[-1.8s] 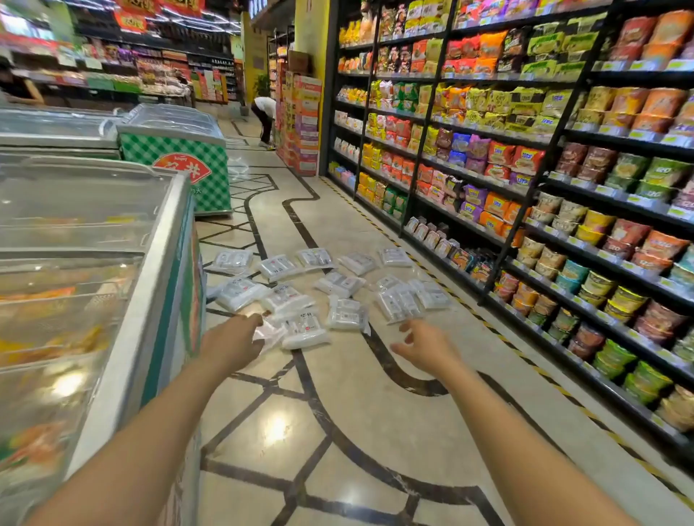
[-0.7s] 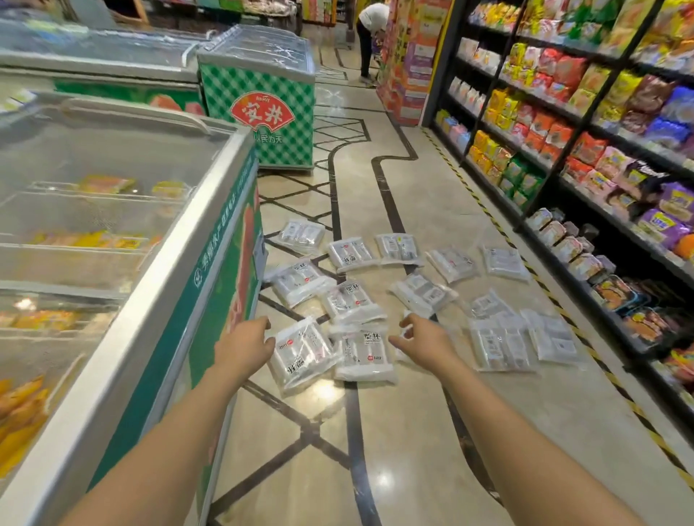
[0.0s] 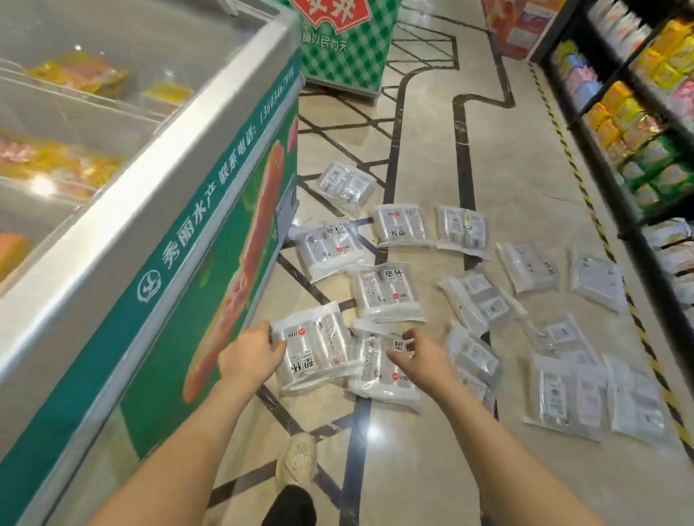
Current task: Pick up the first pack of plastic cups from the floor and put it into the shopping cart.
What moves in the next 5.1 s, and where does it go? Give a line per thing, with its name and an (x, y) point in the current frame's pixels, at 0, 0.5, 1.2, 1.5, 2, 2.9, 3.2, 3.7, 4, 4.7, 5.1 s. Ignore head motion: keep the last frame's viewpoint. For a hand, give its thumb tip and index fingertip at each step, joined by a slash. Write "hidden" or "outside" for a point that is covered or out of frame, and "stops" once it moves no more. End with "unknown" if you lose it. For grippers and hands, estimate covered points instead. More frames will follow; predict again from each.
clear pack of plastic cups: (314, 346) (314, 346) (314, 344) (313, 345) (325, 309) (551, 21) outside hidden hidden hidden hidden
left hand: (283, 334)/(271, 333) (286, 326)/(269, 324) (291, 342)/(271, 341) (294, 341)/(275, 342) (305, 303)/(286, 295) outside outside unknown
right hand: (386, 348)/(402, 335) (354, 312)/(368, 304) (334, 334)/(346, 323) (332, 336)/(344, 328) (348, 306)/(364, 297) (631, 61)/(688, 67) outside unknown

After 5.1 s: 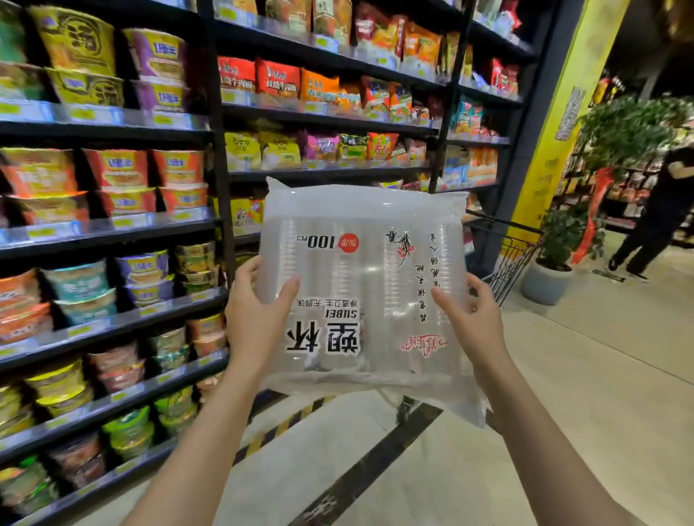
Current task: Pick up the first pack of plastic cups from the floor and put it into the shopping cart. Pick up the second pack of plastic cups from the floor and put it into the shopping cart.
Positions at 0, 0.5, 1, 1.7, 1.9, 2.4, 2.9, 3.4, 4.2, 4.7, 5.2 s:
clear pack of plastic cups: (365, 293) (392, 238) (414, 223) (438, 252) (443, 265) (438, 301) (434, 314) (434, 314) (433, 268) (433, 268) hidden
left hand: (294, 272)/(262, 253) (357, 220)/(342, 210) (389, 210)/(380, 202) (420, 230)/(415, 227) (426, 243)/(422, 241) (424, 275)/(420, 274) (424, 286)/(420, 285) (426, 287)/(425, 285) (407, 237)/(407, 236) (323, 234)/(320, 224) (286, 247)/(277, 245)
right hand: (433, 286)/(457, 270) (431, 236)/(449, 231) (440, 219)/(454, 219) (455, 244)/(468, 249) (458, 253)/(471, 259) (453, 286)/(464, 296) (450, 302)/(458, 311) (450, 300)/(458, 306) (441, 244)/(451, 238) (374, 222)/(376, 213) (319, 225)/(311, 215)

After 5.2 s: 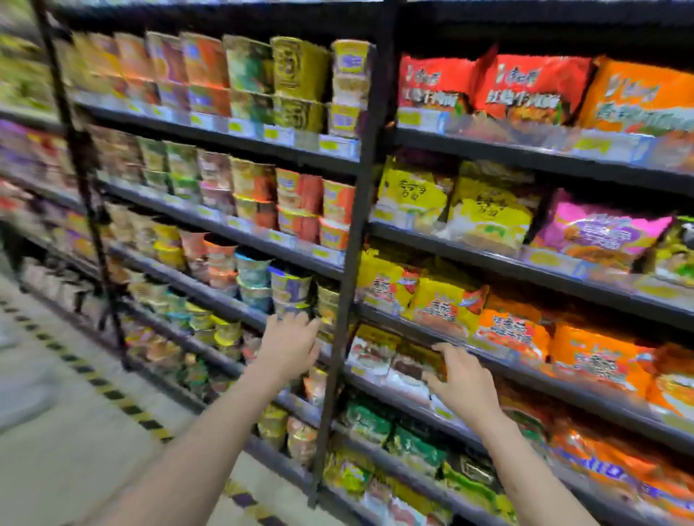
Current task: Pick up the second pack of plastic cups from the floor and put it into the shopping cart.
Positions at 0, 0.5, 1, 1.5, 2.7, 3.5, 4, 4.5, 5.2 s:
left hand: (308, 359)/(301, 346) outside unknown
right hand: (422, 367)/(433, 340) (208, 386)/(221, 351) outside outside unknown

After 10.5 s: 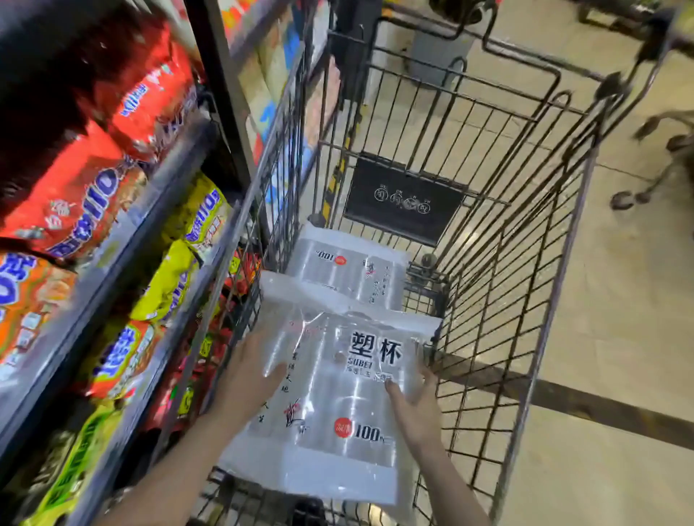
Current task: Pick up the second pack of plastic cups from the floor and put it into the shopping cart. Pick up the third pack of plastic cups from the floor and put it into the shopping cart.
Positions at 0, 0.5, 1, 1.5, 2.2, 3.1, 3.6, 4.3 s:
clear pack of plastic cups: (331, 390) (314, 418) (313, 415) (317, 415) outside hidden hidden hidden
left hand: (288, 361)/(267, 326) (275, 389)/(257, 350) (273, 388)/(260, 354) (274, 383)/(256, 352) (190, 449)/(187, 415) unknown
right hand: (385, 378)/(422, 364) (361, 408)/(389, 397) (355, 407)/(383, 396) (361, 406)/(389, 393) (379, 463)/(414, 383) unknown

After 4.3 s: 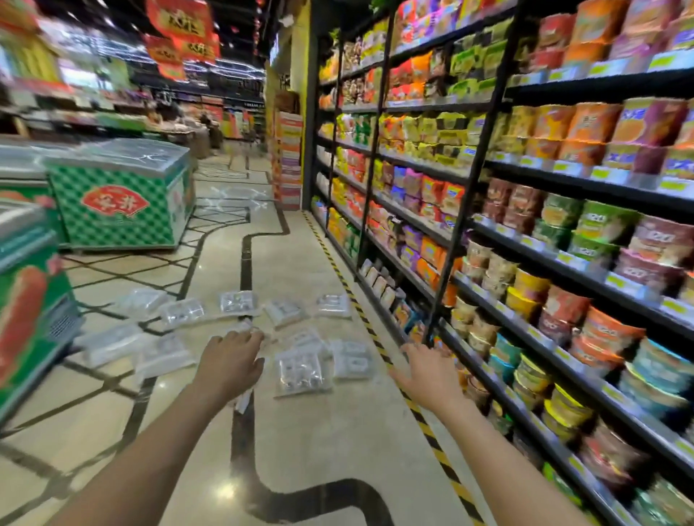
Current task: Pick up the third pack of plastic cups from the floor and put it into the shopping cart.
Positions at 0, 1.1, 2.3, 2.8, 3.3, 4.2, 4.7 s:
clear pack of plastic cups: hidden (226, 378) (226, 378) (229, 381) (228, 380) (197, 259) (220, 180)
left hand: (266, 349)/(263, 327) (170, 301)/(165, 297) (208, 354)/(200, 359) (214, 387)/(196, 398) (212, 384)/(196, 393) (175, 258)/(155, 257) (199, 173)/(178, 168)
right hand: (389, 363)/(400, 343) (234, 283)/(242, 277) (226, 333)/(228, 330) (230, 363)/(232, 356) (229, 365)/(232, 359) (212, 248)/(216, 244) (238, 174)/(244, 170)

